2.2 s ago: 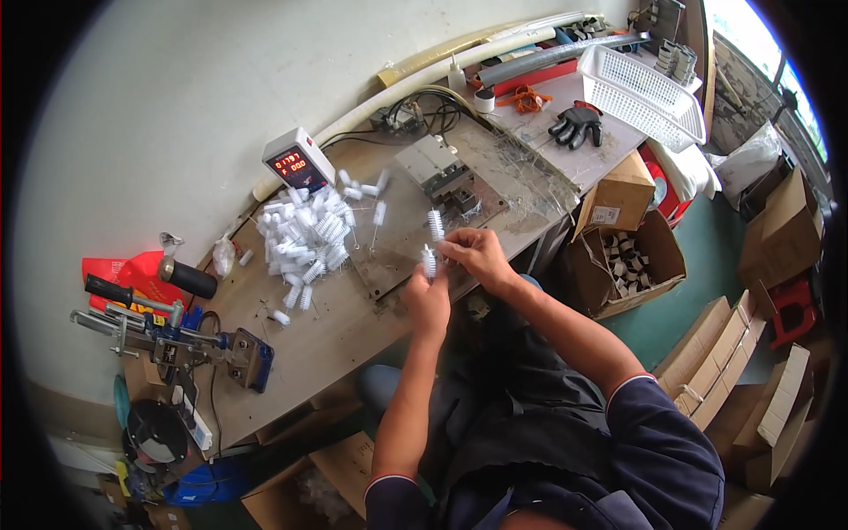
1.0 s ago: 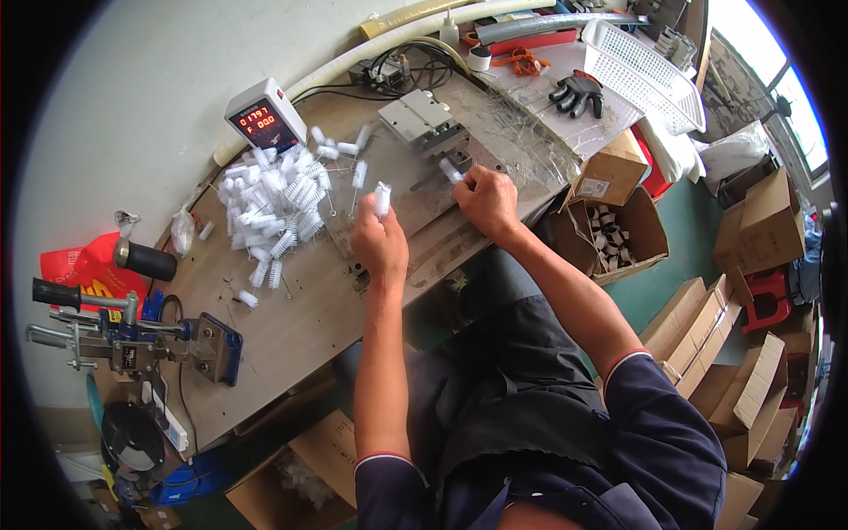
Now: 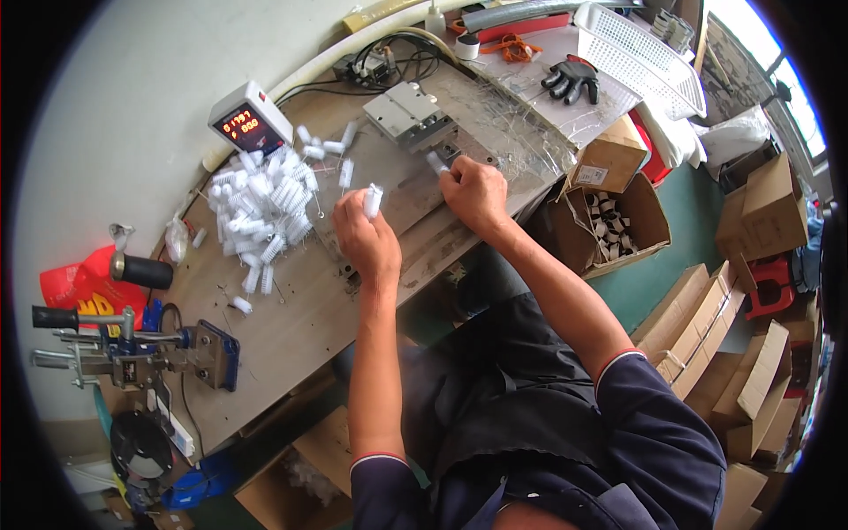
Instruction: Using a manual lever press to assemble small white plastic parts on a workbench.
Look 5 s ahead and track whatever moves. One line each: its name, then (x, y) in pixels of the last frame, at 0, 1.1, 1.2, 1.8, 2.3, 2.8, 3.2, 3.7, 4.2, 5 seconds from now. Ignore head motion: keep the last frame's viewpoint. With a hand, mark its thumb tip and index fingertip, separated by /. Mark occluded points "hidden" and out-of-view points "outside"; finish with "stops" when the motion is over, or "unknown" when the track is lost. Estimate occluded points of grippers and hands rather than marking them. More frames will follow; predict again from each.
bunch of white bristle brushes: (372, 201) (400, 195) (401, 205) (422, 216) (374, 200) (352, 201) (407, 209) (342, 195) (363, 193) (359, 195)
white wire-stem brush: (437, 163) (421, 161) (426, 166) (432, 181) (359, 176) (362, 178) hidden hidden hidden hidden
white wire-stem brush: (346, 174) (346, 174) (346, 174) (346, 174) (348, 175) (354, 186) (420, 187) (434, 170) (440, 165) (436, 156)
left hand: (372, 203)/(369, 192) (389, 204)/(389, 189) (391, 202)/(391, 194) (404, 201)/(405, 195) (362, 201)/(357, 193) (360, 210)/(352, 214) (430, 206)/(433, 219) (362, 193)/(368, 192) (368, 196)/(367, 187) (363, 199)/(359, 187)
right hand: (447, 174)/(455, 180) (448, 165)/(450, 164) (446, 169)/(445, 158) (444, 179)/(435, 172) (441, 179)/(432, 176) (434, 182)/(429, 183) (433, 206)/(432, 212) (449, 186)/(452, 191) (450, 179)/(456, 182) (444, 168)/(454, 174)

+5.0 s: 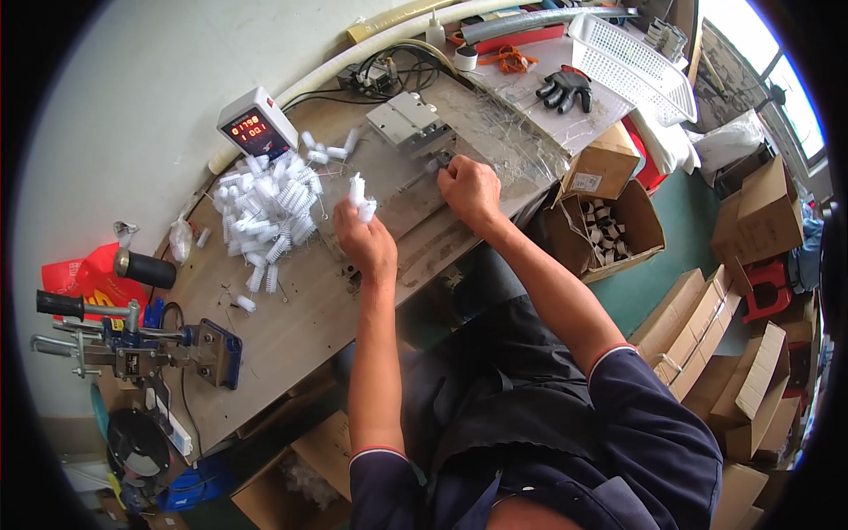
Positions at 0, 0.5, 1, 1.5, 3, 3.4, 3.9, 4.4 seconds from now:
bunch of white bristle brushes: (362, 200) (413, 185) (393, 205) (397, 210) (332, 215) (337, 201) (318, 225) (322, 222)
white wire-stem brush: (435, 164) (427, 172) (420, 180) (422, 181) hidden hidden hidden hidden
white wire-stem brush: (318, 156) (318, 156) (318, 156) (318, 156) (325, 159) (340, 151) (436, 179) (439, 175)
left hand: (365, 204)/(362, 192) (401, 195)/(398, 187) (386, 213)/(384, 213) (387, 220)/(388, 206) (340, 225)/(328, 214) (343, 222)/(331, 214) (323, 230)/(321, 218) (328, 229)/(328, 218)
right hand: (442, 175)/(452, 181) (440, 172)/(449, 181) (439, 177)/(444, 176) (433, 186)/(429, 182) (346, 151)/(351, 149) (359, 144)/(366, 140) (456, 201)/(463, 201) (453, 193)/(462, 194)

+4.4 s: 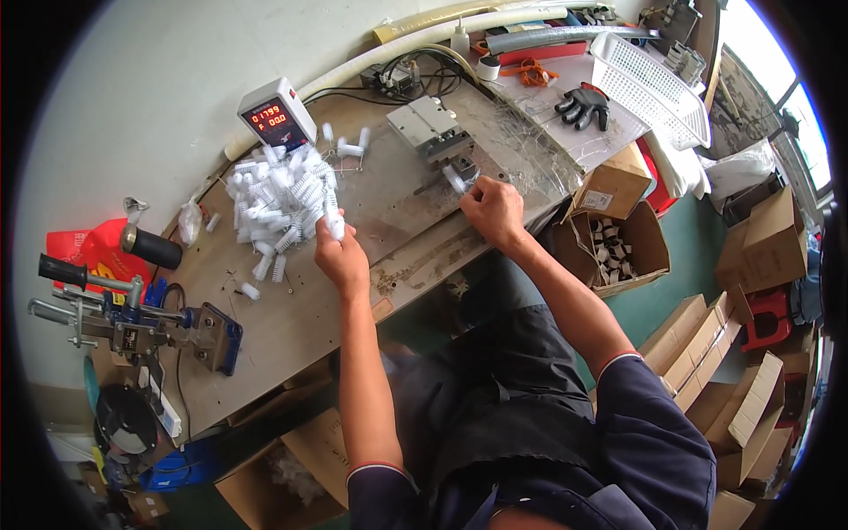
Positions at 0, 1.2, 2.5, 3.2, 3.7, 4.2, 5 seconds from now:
bunch of white bristle brushes: (334, 216) (346, 214) (376, 202) (345, 202) (374, 173) (339, 208) (334, 212)
white wire-stem brush: (454, 179) (452, 169) (396, 181) hidden hidden hidden hidden
white wire-stem brush: (364, 138) (364, 138) (364, 138) hidden hidden (328, 187) (371, 222)
left hand: (339, 223)/(340, 213) (351, 219)/(349, 215) (370, 221)/(367, 208) (354, 214)/(347, 211) (379, 203)/(361, 186) (348, 215)/(336, 204) (341, 210)/(344, 209)
right hand: (467, 198)/(476, 200) (462, 183)/(469, 189) (454, 186)/(463, 194) (359, 148)/(361, 143) (376, 134)/(380, 127) (384, 181)/(391, 179) (389, 173)/(378, 169)

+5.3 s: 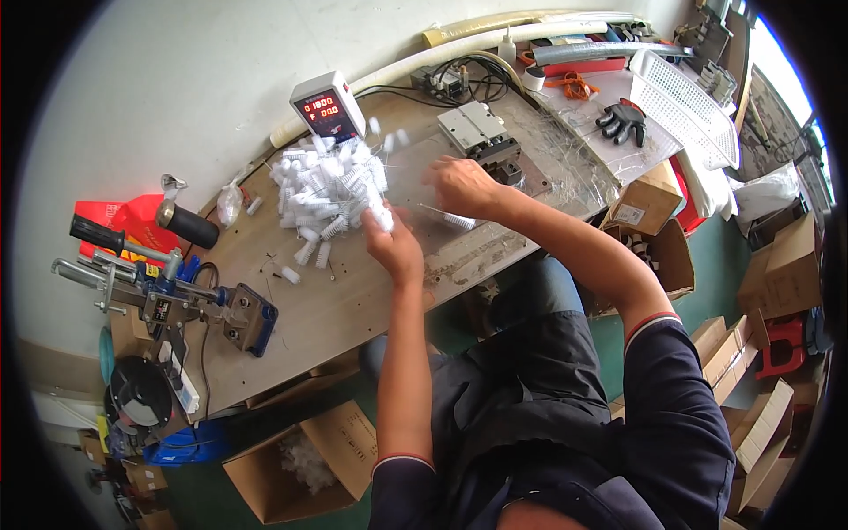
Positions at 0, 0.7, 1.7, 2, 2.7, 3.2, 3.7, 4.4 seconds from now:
bunch of white bristle brushes: (378, 208) (382, 206) (379, 206) (380, 207) (382, 203) (456, 182) (485, 185) (375, 204)
white wire-stem brush: (458, 221) hidden (527, 194) (522, 185) (516, 177) (535, 171) (555, 165) hidden
left hand: (385, 205)/(386, 205) (388, 202)/(391, 206) (389, 205)/(391, 202) (389, 204)/(392, 204) (391, 204)/(394, 203) (449, 195)/(446, 192) (465, 200)/(468, 186) (387, 205)/(388, 206)
right hand: (441, 192)/(432, 185) (449, 221)/(449, 216) (515, 201)/(518, 203) (507, 194)/(510, 195) (505, 188)/(508, 192) (506, 184)/(509, 191) (502, 184)/(509, 190) (417, 152)/(421, 152)

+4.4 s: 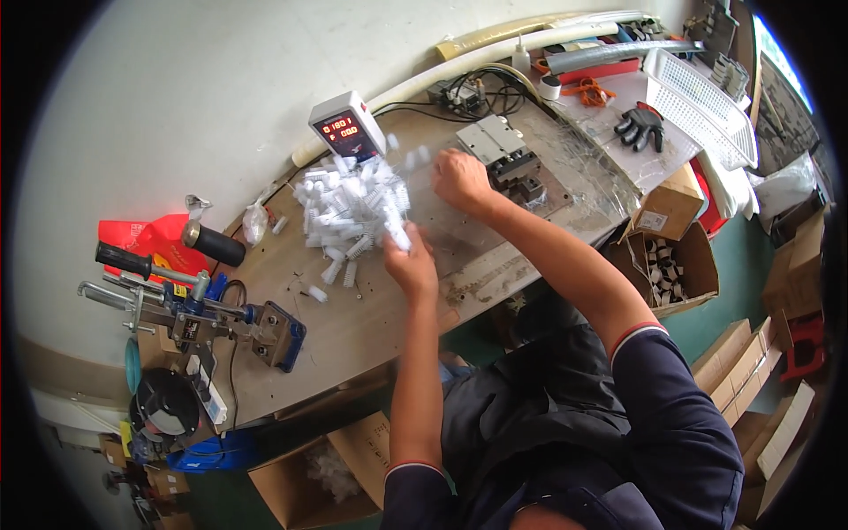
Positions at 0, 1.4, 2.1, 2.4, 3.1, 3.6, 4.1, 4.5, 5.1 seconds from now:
bunch of white bristle brushes: (396, 225) (400, 229) (433, 234) (442, 237) (420, 223) (429, 221) (518, 206) (509, 210) (521, 236)
white wire-stem brush: (423, 155) (441, 197) (513, 202) (514, 206) (513, 195) (509, 191) (510, 200) (510, 207) (510, 218)
left hand: (409, 226)/(409, 227) (400, 229)/(395, 228) (409, 238)/(405, 234) (419, 239)/(414, 235) (411, 233)/(407, 225) (420, 230)/(418, 223) (484, 218)/(484, 206) (471, 223)/(474, 210) (480, 235)/(484, 222)
right hand: (435, 171)/(440, 171) (464, 223)/(468, 223) (529, 229)/(531, 231) (530, 226)/(532, 228) (527, 215)/(530, 216) (525, 209)/(527, 210) (520, 206)/(527, 209) (524, 205)/(528, 206) (521, 222)/(514, 210)

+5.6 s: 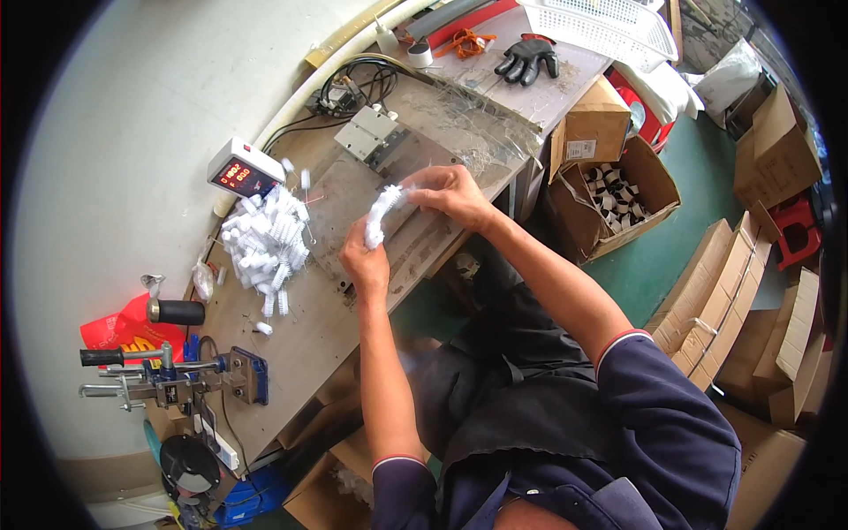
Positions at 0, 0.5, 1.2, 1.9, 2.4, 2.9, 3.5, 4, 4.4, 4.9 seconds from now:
bunch of white bristle brushes: (380, 216) (324, 252) (339, 497) (311, 498) hidden hidden hidden hidden hidden hidden
white wire-stem brush: (396, 195) (408, 197) (368, 285) (288, 395) (235, 373) (231, 365) (232, 374) (232, 379) (232, 384) (292, 289)
press lever with black grip: (102, 356) (102, 356) hidden hidden hidden hidden (229, 338) (244, 338) (224, 357) (108, 338)
left hand: (373, 229)/(373, 215) (353, 247)/(358, 239) (346, 490)/(342, 495) (290, 406)/(286, 398) (237, 383)/(237, 376) (233, 375)/(235, 371) (232, 377)/(232, 373) (234, 379)/(232, 376) (237, 387)/(236, 384) (291, 302)/(287, 299)
right hand: (411, 195)/(405, 191) (418, 188)/(416, 185) (373, 274)/(368, 273) (276, 383)/(271, 377) (98, 349)/(100, 325) (112, 411)/(125, 389) (249, 395)/(251, 393) (265, 380)/(266, 382) (258, 406)/(261, 406) (324, 200)/(321, 194)

